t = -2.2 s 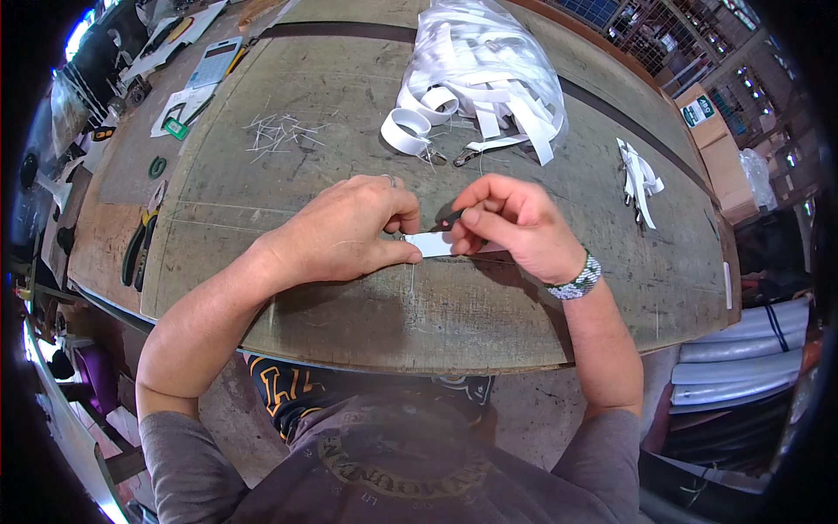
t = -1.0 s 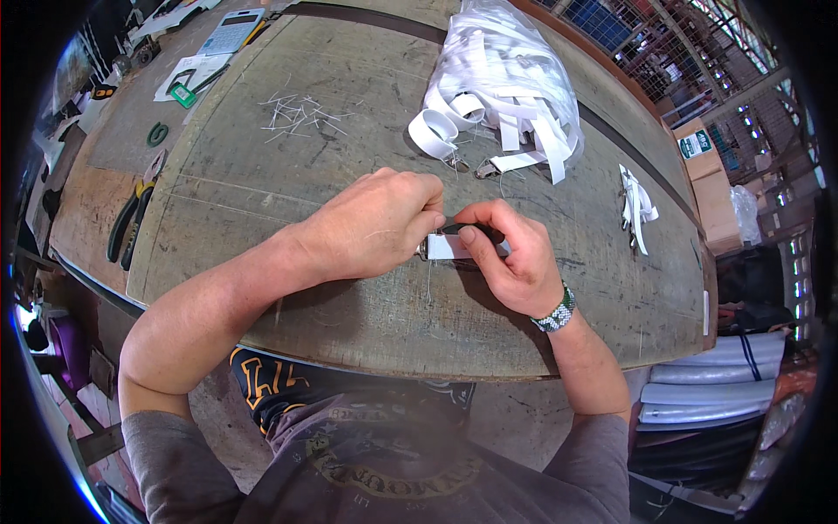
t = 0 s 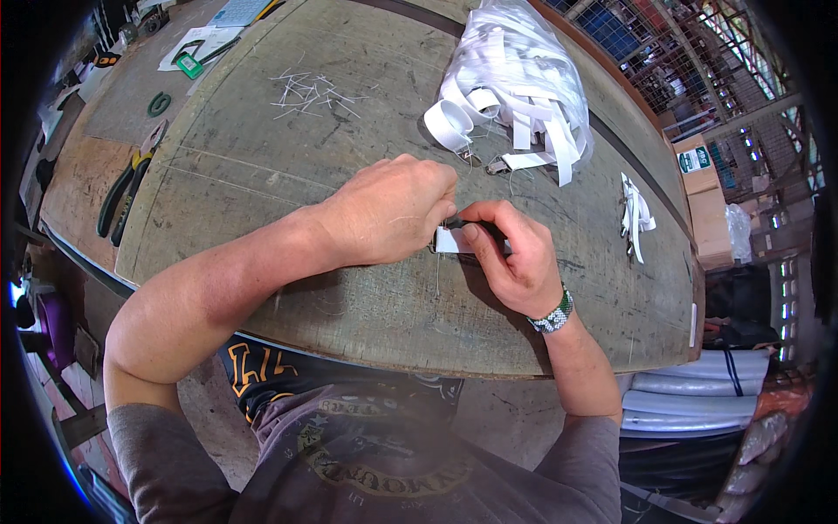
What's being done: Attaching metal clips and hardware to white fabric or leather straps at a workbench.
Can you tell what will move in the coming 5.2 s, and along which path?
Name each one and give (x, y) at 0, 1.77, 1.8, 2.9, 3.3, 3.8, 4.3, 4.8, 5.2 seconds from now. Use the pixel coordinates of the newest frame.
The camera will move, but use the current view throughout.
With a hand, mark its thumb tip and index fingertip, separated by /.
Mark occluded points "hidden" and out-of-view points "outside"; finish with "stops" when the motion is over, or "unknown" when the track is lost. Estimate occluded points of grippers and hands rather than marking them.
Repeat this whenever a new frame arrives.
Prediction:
white strap with metal clip: (450, 240) (450, 243) (449, 244) (478, 235) (478, 235) (496, 237) (492, 226) (474, 231) (470, 234)
small black thread snips: (477, 227) (477, 231) (477, 232) (531, 176) (532, 165) (538, 165) (538, 170) (505, 193) (507, 202)
left hand: (446, 205)/(430, 205) (445, 206)/(427, 204) (445, 206)/(427, 204) (309, 72)/(297, 73) (357, 92)/(368, 69) (436, 254)/(456, 241) (448, 234)/(441, 223) (440, 233)/(434, 223) (438, 230)/(430, 223)
right hand: (468, 233)/(471, 220) (464, 235)/(468, 222) (466, 235)/(468, 222) (539, 182)/(532, 173) (544, 175)/(539, 166) (545, 174)/(540, 166) (545, 178)/(539, 172) (515, 196)/(508, 190) (516, 204)/(509, 198)

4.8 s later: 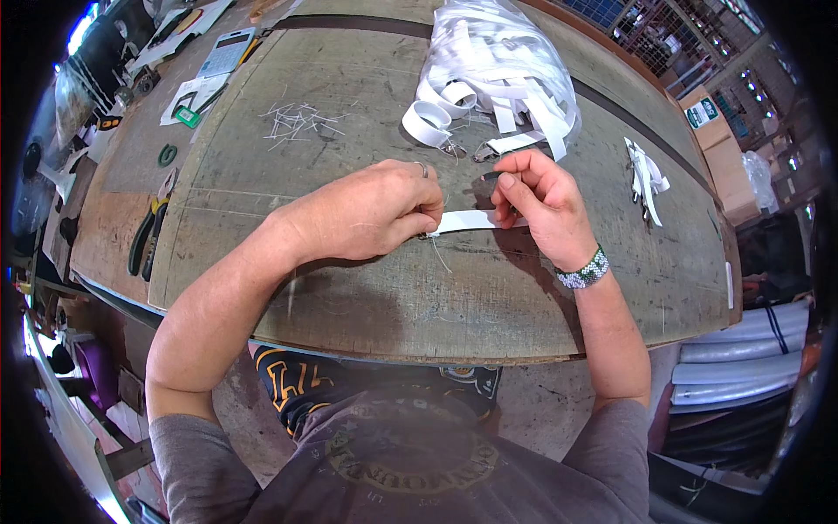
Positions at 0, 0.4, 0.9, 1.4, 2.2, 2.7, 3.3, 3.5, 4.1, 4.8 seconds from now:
white strap with metal clip: (469, 220) (465, 223) (477, 221) (467, 221) (449, 231) (447, 234) (445, 233) (445, 233) (455, 227) (481, 216)
small black thread snips: (494, 177) (494, 185) (499, 184) (494, 196) (474, 222) (469, 225) (472, 225) (472, 226) (480, 216) (527, 149)
left hand: (432, 227)/(426, 218) (430, 224)/(423, 219) (438, 243)/(436, 232) (440, 230)/(434, 226) (444, 225)/(437, 220) (443, 224)/(436, 222) (443, 222)/(435, 221) (443, 224)/(435, 220) (436, 208)/(427, 205) (420, 204)/(386, 180)
right hand: (503, 178)/(496, 174) (503, 185)/(497, 181) (507, 185)/(500, 181) (502, 197)/(494, 190) (476, 227)/(467, 215) (471, 230)/(460, 217) (469, 230)/(458, 218) (468, 230)/(458, 217) (483, 218)/(476, 208) (538, 156)/(530, 144)

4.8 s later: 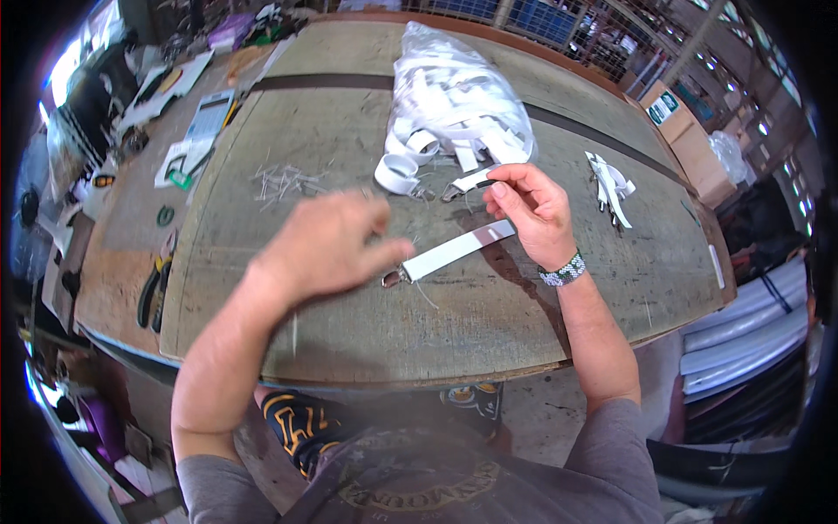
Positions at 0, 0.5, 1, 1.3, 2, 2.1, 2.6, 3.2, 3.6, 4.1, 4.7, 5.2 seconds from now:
white strap with metal clip: (453, 250) (462, 275) (457, 279) (442, 278) (413, 263) stops
small black thread snips: (487, 183) (499, 170) (495, 188) (435, 246) (430, 252) (431, 254) (428, 253) (434, 252) (431, 250) (425, 252) (433, 248) (421, 241)
left hand: (398, 246)/(366, 228) (396, 278)/(389, 244) (405, 250)/(399, 230) (400, 253)/(397, 250) (392, 245)/(381, 242) (379, 240)/(368, 235) (394, 254)/(393, 247) (393, 249)/(384, 241) (385, 249)/(374, 241) (349, 211)/(342, 207) (395, 244)/(387, 240) (394, 242)/(391, 237)
right hand: (497, 188)/(490, 178) (509, 175)/(499, 168) (504, 194)/(492, 184) (451, 237)/(438, 236) (441, 248)/(427, 246) (441, 249)/(427, 246) (439, 250)/(424, 248) (443, 251)/(430, 248) (441, 248)/(427, 245) (437, 250)/(422, 250) (442, 248)/(427, 245) (433, 241)/(426, 236)

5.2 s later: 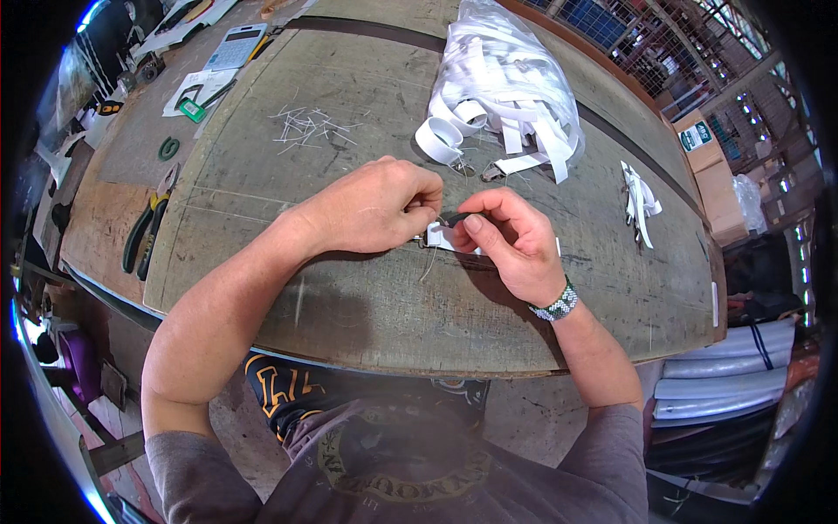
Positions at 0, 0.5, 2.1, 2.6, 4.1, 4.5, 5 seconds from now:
white strap with metal clip: (443, 237) (443, 237) (447, 239) (445, 237) (471, 236) (461, 234) (456, 234)
small black thread snips: (457, 219) (456, 216) (457, 219) (456, 217) (490, 195) (475, 199) (468, 209)
left hand: (427, 214)/(423, 208) (429, 210)/(422, 206) (429, 206)/(421, 204) (429, 203)/(421, 200) (301, 113)/(293, 115) (424, 239)/(417, 193) (427, 237)/(422, 211)
right hand: (471, 223)/(463, 214) (466, 219)/(460, 213) (459, 223)/(458, 216) (458, 220)/(458, 212) (501, 200)/(492, 190) (485, 206)/(478, 195) (470, 216)/(467, 203)

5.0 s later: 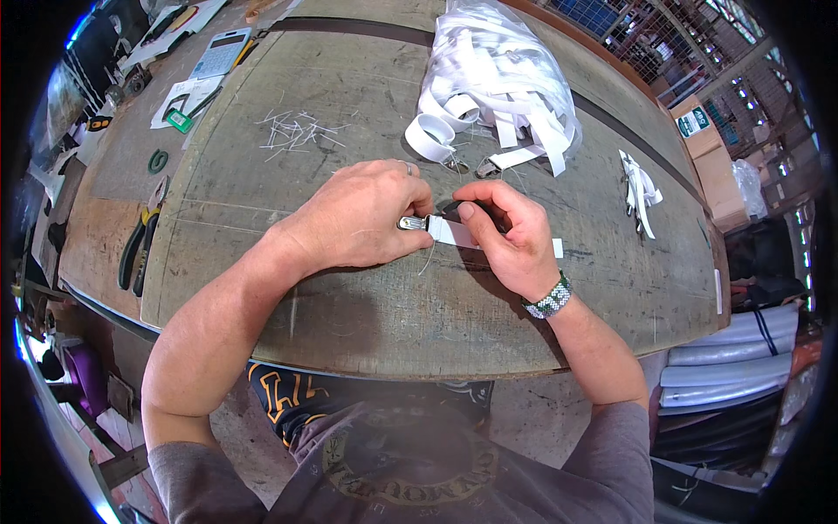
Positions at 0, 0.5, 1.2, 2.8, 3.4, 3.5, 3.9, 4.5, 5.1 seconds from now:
small black thread snips: (462, 207) (460, 207) (458, 207) (467, 195) (454, 202) (454, 201) (455, 202) (455, 203) (481, 186)

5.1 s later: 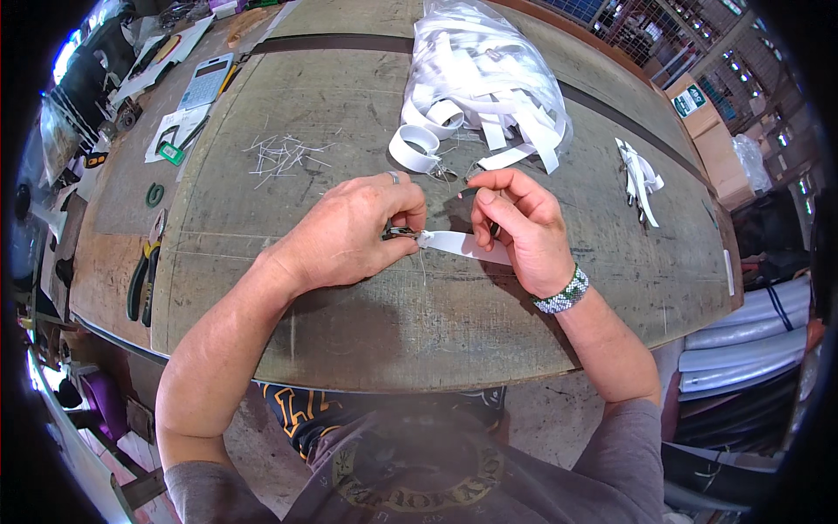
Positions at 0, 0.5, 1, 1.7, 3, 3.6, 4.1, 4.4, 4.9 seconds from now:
white strap with metal clip: (456, 244) (452, 251) (444, 239) (490, 249) (483, 240) (488, 239) (486, 247) (446, 245) (445, 244)
small black thread snips: (470, 193) (462, 190) (461, 189) (512, 162) (711, 253) (559, 123) (520, 167) (465, 230) (458, 234)
left hand: (409, 248)/(410, 221) (420, 233)/(401, 230) (382, 191)/(388, 172) (415, 258)/(430, 236) (435, 230)/(428, 225) (451, 223)/(449, 214) (430, 235)/(425, 228) (429, 233)/(424, 225) (433, 228)/(425, 221)
right hand: (483, 193)/(469, 189) (475, 190)/(463, 185) (474, 190)/(460, 186) (528, 169)/(520, 154) (717, 275)/(714, 257) (570, 136)/(564, 122) (540, 177)/(531, 164) (480, 227)/(478, 221) (468, 236)/(466, 225)

